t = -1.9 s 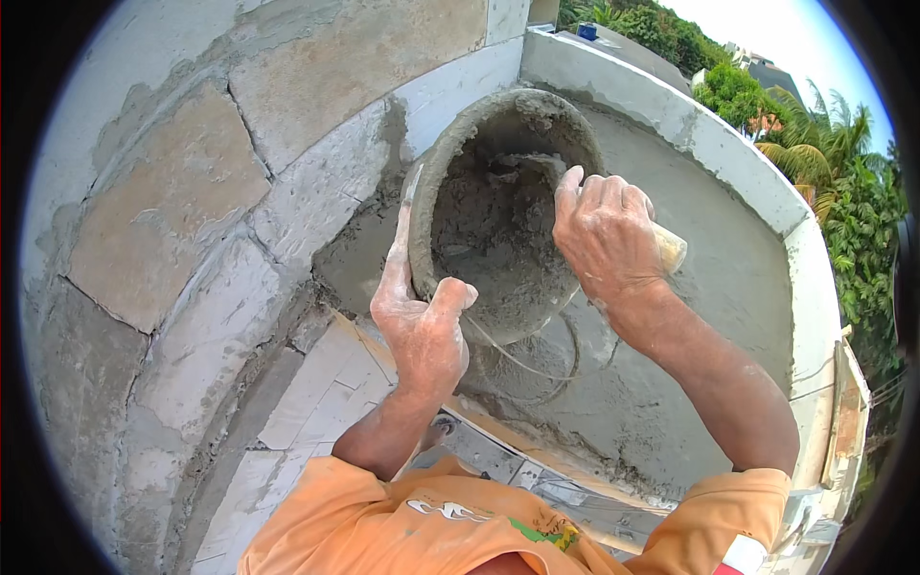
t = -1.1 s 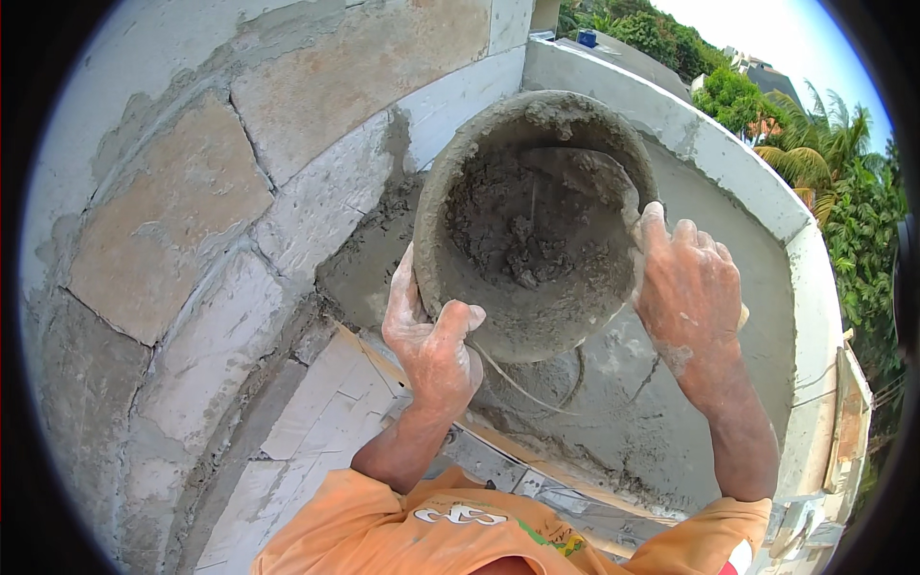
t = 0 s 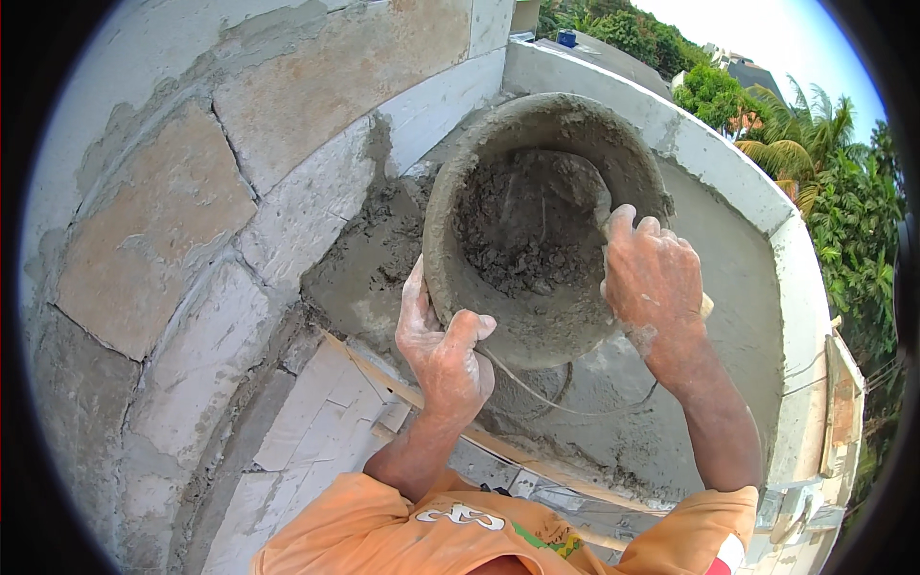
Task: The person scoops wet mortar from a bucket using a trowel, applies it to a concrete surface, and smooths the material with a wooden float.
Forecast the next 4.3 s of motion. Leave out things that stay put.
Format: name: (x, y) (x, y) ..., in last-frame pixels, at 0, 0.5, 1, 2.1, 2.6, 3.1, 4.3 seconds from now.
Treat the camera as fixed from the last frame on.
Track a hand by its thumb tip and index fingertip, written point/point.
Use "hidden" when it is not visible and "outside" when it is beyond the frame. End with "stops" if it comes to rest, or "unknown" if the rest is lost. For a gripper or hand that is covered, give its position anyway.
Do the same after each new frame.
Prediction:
mortar-coated bucket with wire handle: (543, 227) (573, 239) (607, 258) (636, 275) (662, 290) (662, 282) (604, 242)
wooden-handled trowel: (597, 198) (626, 207) (662, 238) (652, 315) (683, 305) (733, 277) (677, 279)
left hand: (482, 318)/(444, 246) (517, 321)/(486, 248) (539, 333)/(517, 255) (584, 332)/(563, 255) (594, 340)/(576, 256) (599, 343)/(577, 264) (562, 263)/(540, 194)
right hand: (630, 254)/(636, 231) (662, 266)/(661, 220) (690, 296)/(691, 247) (695, 353)/(690, 310) (715, 350)/(717, 306) (742, 339)/(752, 289) (708, 317)/(709, 354)

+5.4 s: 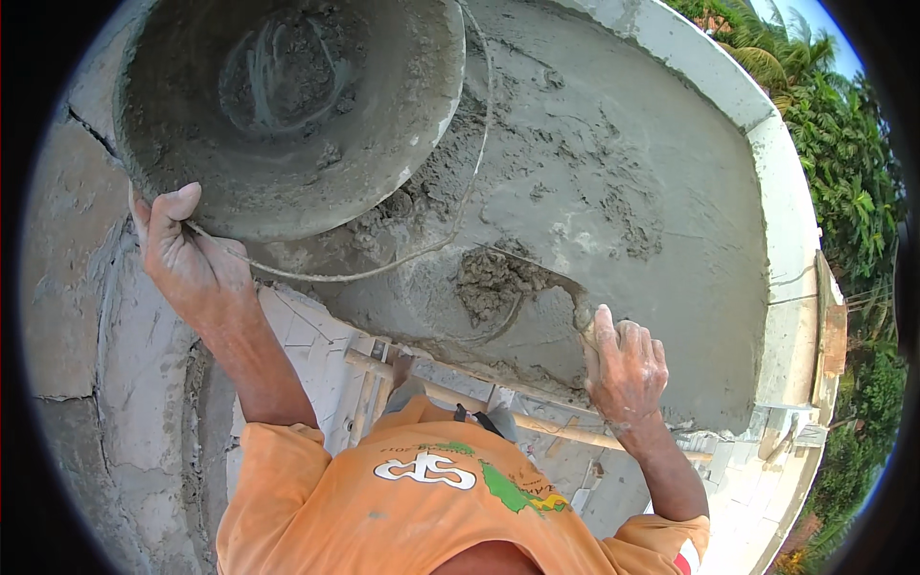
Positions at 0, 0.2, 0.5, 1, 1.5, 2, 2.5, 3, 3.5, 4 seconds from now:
mortar-coated bucket with wire handle: (290, 101) (287, 107) (290, 102) (230, 134) (240, 149) (232, 171) (333, 116) (455, 127) (518, 141) (485, 116)
wooden-handled trowel: (569, 290) (587, 270) (538, 306) (627, 297) (656, 275) (640, 319) (649, 316) (597, 98) (550, 172) (666, 147)
left hand: (190, 186)/(156, 151) (197, 193)/(160, 158) (201, 199)/(163, 169) (152, 264)/(123, 226) (155, 266)/(131, 225) (152, 269)/(132, 234) (226, 234)/(190, 168) (394, 228)/(326, 133) (454, 250)/(395, 147) (417, 205)/(364, 124)
right hand: (604, 341)/(609, 311) (602, 339)/(622, 304) (576, 345)/(590, 309) (652, 341)/(668, 330) (671, 309)/(684, 318) (657, 352)/(673, 363) (665, 356)/(678, 340) (651, 192)/(644, 134) (592, 237)/(588, 185) (684, 235)/(704, 225)

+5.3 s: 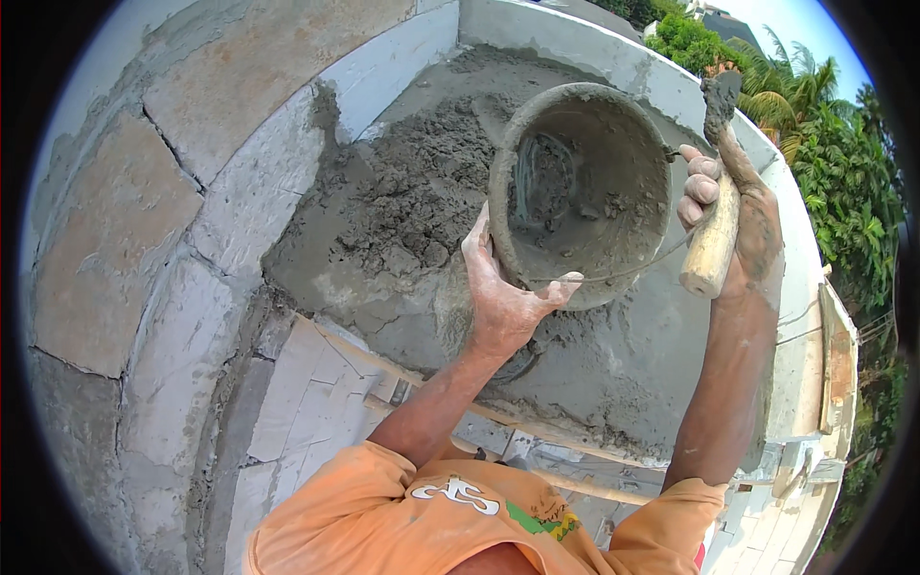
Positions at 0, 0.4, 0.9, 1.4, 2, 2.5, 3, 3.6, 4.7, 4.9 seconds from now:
mortar-coated bucket with wire handle: (581, 194) (597, 208) (598, 206) (618, 219) (571, 195) (564, 185) (632, 231) (694, 290) (652, 238) (636, 220)
wooden-handled trowel: (719, 137) (709, 143) (698, 221) (602, 303) (687, 318) (737, 351) (799, 285) (806, 307) (822, 267) (821, 272)
left hand: (578, 281)/(496, 210) (558, 258)/(514, 207) (556, 249)/(544, 209) (566, 272)/(560, 252) (505, 224)/(479, 185) (491, 219)/(464, 179) (554, 235)/(541, 192) (605, 230)/(589, 180) (594, 262)/(579, 214) (577, 233)/(561, 185)
right hand: (731, 133)/(690, 141) (729, 131)/(703, 148) (715, 289)/(730, 268) (627, 343)/(643, 346) (684, 395)/(698, 371) (717, 405)/(735, 395) (768, 328)/(768, 333) (814, 303)/(790, 290) (798, 287)/(785, 290) (798, 301)/(782, 290)

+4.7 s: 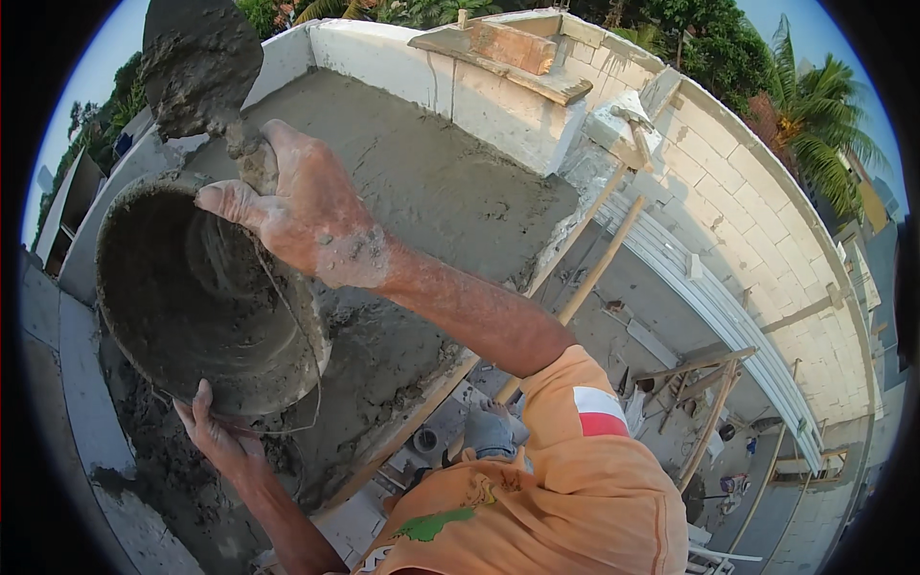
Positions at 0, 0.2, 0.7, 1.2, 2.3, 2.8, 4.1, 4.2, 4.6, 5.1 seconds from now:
mortar-coated bucket with wire handle: (213, 295) (189, 313) (174, 307) (193, 305) (229, 310) (222, 309) (217, 332) (212, 331) (210, 330) (237, 329)
wooden-handled trowel: (227, 118) (231, 121) (365, 143) (381, 165) (252, 210) (238, 233) (228, 252) (253, 295) (252, 274) (296, 309)
left hand: (202, 387)/(177, 366) (170, 405)/(149, 380) (138, 423)/(103, 384) (170, 392)/(125, 348) (225, 388)/(168, 339) (226, 389)/(170, 340) (231, 406)/(173, 364) (229, 408)/(172, 366) (223, 412)/(168, 370) (239, 400)/(192, 361)
right hand: (199, 206)/(259, 174) (212, 208)/(257, 180) (350, 217)/(399, 209) (416, 250)/(424, 186) (319, 242)/(305, 225) (308, 233)/(285, 211) (292, 247)/(254, 227) (312, 277)/(275, 264) (312, 264)/(282, 245) (355, 293)/(337, 289)

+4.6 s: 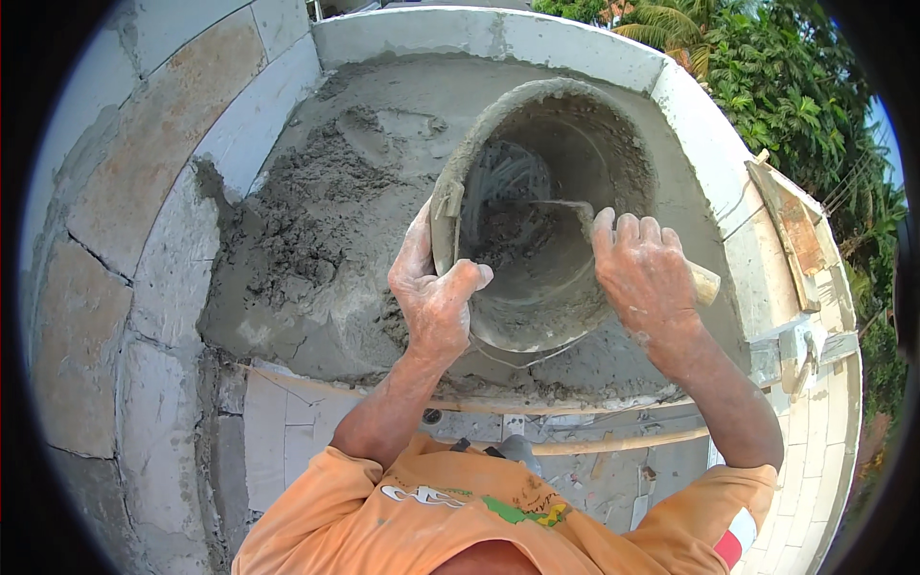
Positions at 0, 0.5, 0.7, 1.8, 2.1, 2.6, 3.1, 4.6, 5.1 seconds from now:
mortar-coated bucket with wire handle: (540, 213) (548, 233) (542, 219) (543, 220) (538, 219) (551, 227) (555, 241) (561, 232) (468, 206)
wooden-handled trowel: (575, 210) (573, 264) (590, 224) (596, 199) (568, 259) (614, 205) (607, 222) (542, 280) (712, 359)
left hand: (477, 271)/(451, 188) (490, 275)/(468, 205) (481, 262)/(457, 191) (483, 276)/(454, 197) (476, 266)/(451, 198) (497, 278)/(469, 203) (502, 290)/(487, 221) (499, 292)/(470, 216) (370, 248)/(355, 204)
right hand: (621, 253)/(621, 221) (623, 300)/(620, 285) (636, 274)/(635, 262) (632, 255)/(638, 240) (611, 301)/(615, 280) (647, 257)/(653, 237) (633, 282)/(638, 268) (566, 334)/(578, 345) (703, 418)/(706, 414)

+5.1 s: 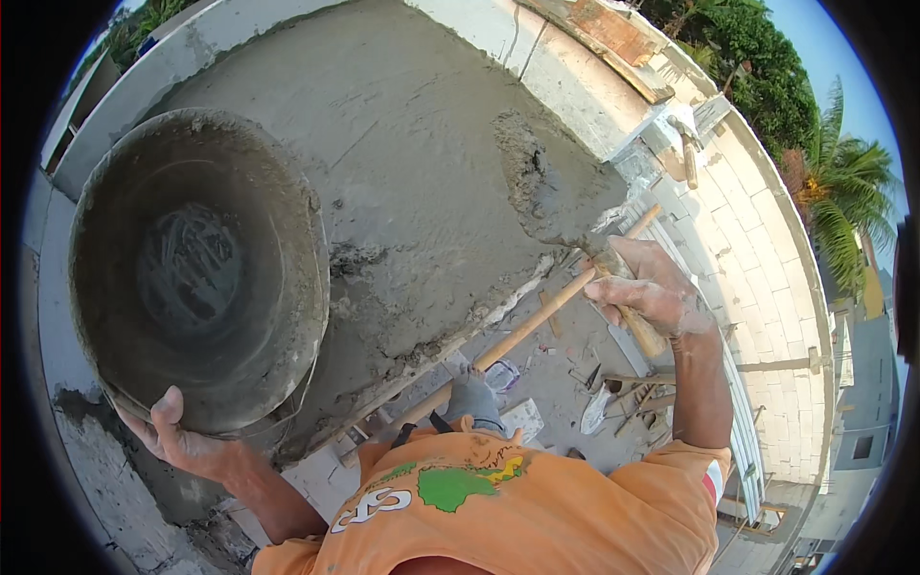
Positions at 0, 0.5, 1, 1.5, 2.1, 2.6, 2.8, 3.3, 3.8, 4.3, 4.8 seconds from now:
mortar-coated bucket with wire handle: (198, 270) (184, 277) (183, 282) (185, 292) (189, 295) (191, 290) (189, 279) (198, 307) (195, 303) (201, 278) (202, 297)
wooden-handled trowel: (558, 218) (610, 266) (638, 215) (650, 239) (623, 238) (590, 263) (647, 236) (627, 210) (610, 223) (594, 245) (623, 204)
left hand: (158, 396)/(127, 365) (139, 404)/(105, 377) (141, 400)/(108, 372) (142, 391)/(117, 371) (148, 391)/(117, 361) (145, 383)/(116, 354) (141, 381)/(115, 350) (155, 404)/(125, 378) (149, 400)/(121, 372) (147, 381)/(115, 347) (153, 398)/(117, 370)
right hand: (589, 293)/(593, 279) (615, 316)/(616, 319) (611, 246)/(623, 245) (622, 261)/(634, 259) (644, 260)/(616, 246) (595, 298)/(586, 302) (634, 274)/(644, 280) (654, 223)/(639, 237) (629, 248)/(632, 267) (612, 271)/(618, 285) (639, 229)/(646, 239)

